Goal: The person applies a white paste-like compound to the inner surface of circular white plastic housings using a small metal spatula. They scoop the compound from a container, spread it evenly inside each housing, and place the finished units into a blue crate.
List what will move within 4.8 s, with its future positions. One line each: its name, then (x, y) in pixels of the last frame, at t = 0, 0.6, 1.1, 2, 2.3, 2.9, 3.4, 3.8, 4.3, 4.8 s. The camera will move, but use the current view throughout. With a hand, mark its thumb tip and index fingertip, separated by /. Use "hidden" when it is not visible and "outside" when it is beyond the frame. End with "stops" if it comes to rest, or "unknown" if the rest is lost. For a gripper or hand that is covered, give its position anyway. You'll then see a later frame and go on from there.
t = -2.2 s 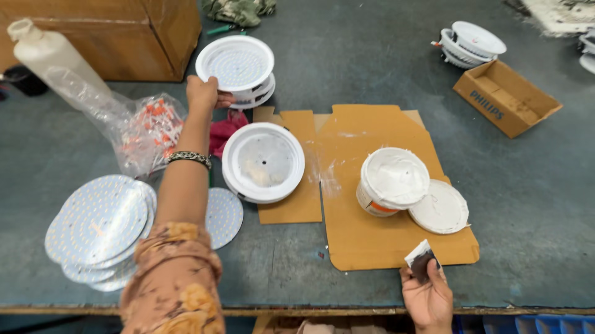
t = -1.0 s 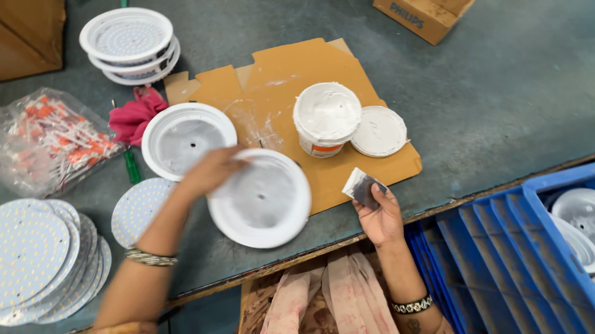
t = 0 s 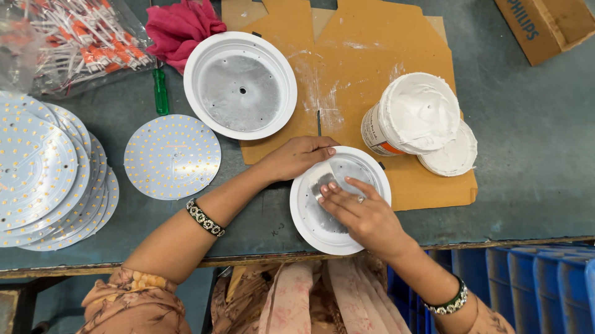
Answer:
white round housing with metal base: (340, 199) (198, 214) (68, 218) (316, 219) (320, 253) (335, 251) (343, 276) (351, 287) (356, 271) (361, 247)
small metal spatula: (324, 186) outside hidden (279, 198) (274, 294) (308, 274) outside outside outside (470, 196)
left hand: (335, 151)/(339, 154) (46, 130)/(117, 133) outside (286, 159)/(299, 162) (295, 213)/(305, 211) (321, 219)/(328, 215) (332, 258)/(338, 253) (343, 276)/(346, 271) (359, 260)/(361, 252) (369, 227)/(371, 221)
right hand: (344, 210)/(323, 198) outside unknown

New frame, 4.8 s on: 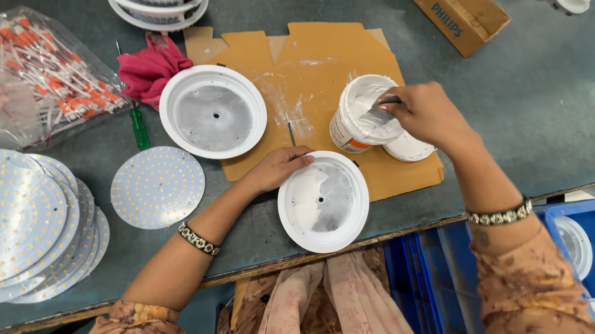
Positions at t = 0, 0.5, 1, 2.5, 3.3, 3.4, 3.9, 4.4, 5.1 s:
white round housing with metal base: (323, 200) (318, 179) (331, 176) (328, 181) (333, 171) (333, 172) (327, 183) (324, 185) (316, 186)
small metal spatula: (383, 106) (379, 92) (456, 40) (340, 159) (345, 181) (342, 184) (341, 185) (336, 167) (326, 169)
left hand: (312, 161)/(316, 161) (305, 139)/(310, 142) (318, 131)/(322, 136) (321, 149)/(324, 152) (325, 143)/(328, 146) (326, 144)/(329, 147) (319, 153)/(323, 155) (317, 155)/(321, 156) (309, 156)/(313, 157)
right hand: (385, 106)/(379, 99) (379, 91)/(373, 83) (455, 38)/(451, 28) (352, 170)/(342, 162) (352, 197)/(345, 185) (346, 199)/(340, 186) (345, 190)/(341, 183) (344, 174)/(337, 169) (336, 176)/(328, 170)

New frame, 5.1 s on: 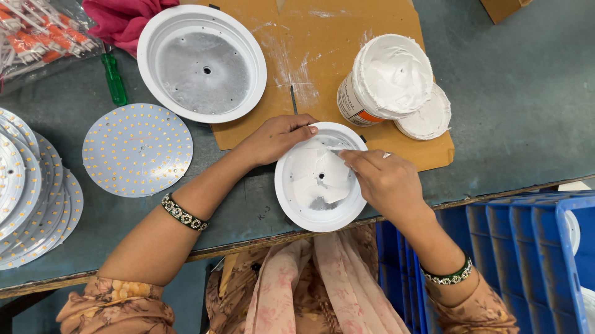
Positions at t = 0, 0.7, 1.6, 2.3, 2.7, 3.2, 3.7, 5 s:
white round housing with metal base: (322, 176) (315, 176) (312, 176) (310, 176) (310, 175) (245, 155) stops
small metal spatula: (341, 153) (301, 192) (283, 191) (315, 199) (318, 207) (369, 192) (328, 180) hidden
round LED board: (138, 150) (138, 150) (138, 150) (138, 150) (138, 150) (138, 150) outside hidden
left hand: (314, 130)/(319, 131) (296, 130)/(303, 132) (283, 129)/(292, 132) (285, 129)/(294, 130) (287, 125)/(295, 127) (195, 69)/(194, 31) outside unknown
right hand: (355, 165)/(343, 154) (324, 208)/(307, 191) (304, 209)/(285, 190) (338, 211)/(317, 201) (344, 215)/(320, 206) (382, 189)/(373, 176) (351, 178)/(344, 163) unknown

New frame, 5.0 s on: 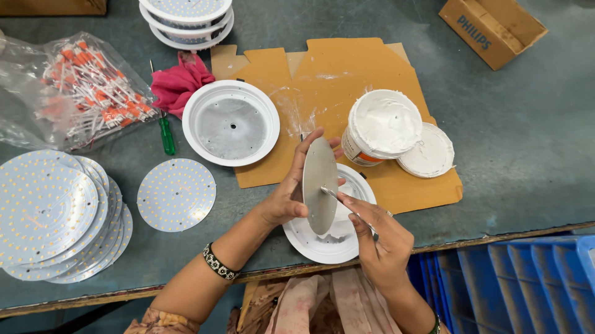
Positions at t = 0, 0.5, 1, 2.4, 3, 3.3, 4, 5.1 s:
small metal spatula: (335, 195) (320, 204) (359, 188) (317, 177) (314, 167) (290, 183) (285, 187) (373, 122)
round LED board: (320, 186) (309, 173) (318, 186) (313, 188) (316, 191) (310, 183) (294, 175) (287, 164)
left hand: (302, 214)/(317, 129) (300, 194)/(294, 121) (303, 218)/(312, 123) (272, 221)/(309, 125) (265, 224)/(309, 131) (253, 209)/(301, 122) (235, 175)/(292, 116) (226, 147)/(281, 113)
right hand: (353, 213)/(347, 198) (338, 223)/(332, 209) (365, 195)/(364, 181) (330, 189)/(328, 176) (320, 173)/(317, 158) (303, 205)/(300, 194) (296, 210)/(289, 197) (375, 116)/(374, 108)

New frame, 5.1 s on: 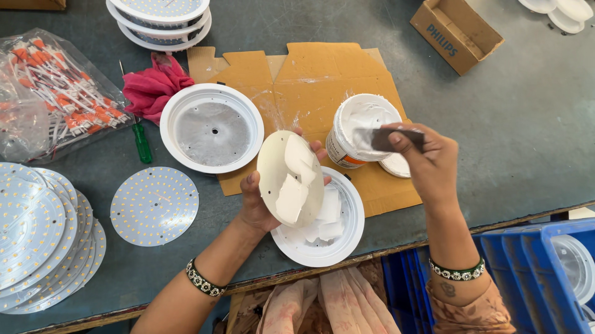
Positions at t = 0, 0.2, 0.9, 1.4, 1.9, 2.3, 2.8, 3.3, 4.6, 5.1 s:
small metal spatula: (389, 140) (405, 125) (302, 208) (335, 201) (323, 214) (334, 205) (325, 218) (312, 239) (318, 222) (336, 221)
round LED board: (290, 178) (297, 180) (294, 181) (301, 198) (303, 199) (308, 208) (305, 203) (296, 191) (290, 185) (289, 191)
left hand: (255, 175)/(298, 133) (254, 166)/(307, 138) (247, 165)/(303, 142) (257, 186)/(319, 150) (274, 210)/(315, 144) (280, 222)/(320, 151) (279, 215)/(314, 149) (271, 203)/(296, 139) (253, 168)/(302, 148) (261, 189)/(291, 148)
right hand: (391, 135)/(388, 127) (412, 120)/(407, 114) (308, 231)/(304, 220) (352, 214)/(345, 205) (344, 231)/(337, 218) (351, 219)/(347, 206) (353, 230)/(343, 217) (338, 255)/(328, 244) (333, 235)/(327, 228) (347, 226)/(341, 216)

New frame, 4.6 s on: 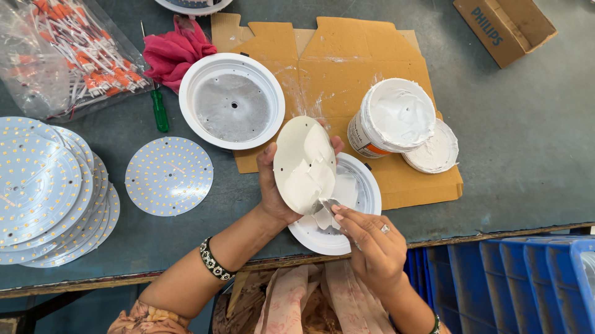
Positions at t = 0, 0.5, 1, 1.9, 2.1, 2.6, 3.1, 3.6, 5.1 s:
small metal spatula: (332, 208) (351, 208) (337, 193) (357, 216) (362, 196) (343, 191) (369, 187) (358, 180) (315, 222)
round LED board: (305, 165) (304, 171) (303, 171) (298, 162) (311, 174) (311, 167) (322, 177) (326, 179) (311, 176)
left hand: (267, 142)/(322, 126) (274, 166)/(310, 125) (282, 176)/(306, 121) (265, 156)/(304, 117) (282, 178)/(322, 126) (298, 182)/(312, 115) (311, 198)/(326, 122) (319, 205)/(330, 125) (299, 192)/(306, 123)
right hand: (346, 224)/(341, 215) (362, 215)/(358, 204) (342, 195)/(339, 182) (355, 220)/(351, 209) (365, 198)/(364, 187) (346, 194)/(343, 181) (375, 190)/(373, 177) (359, 183)/(363, 166) (327, 248)/(330, 236)

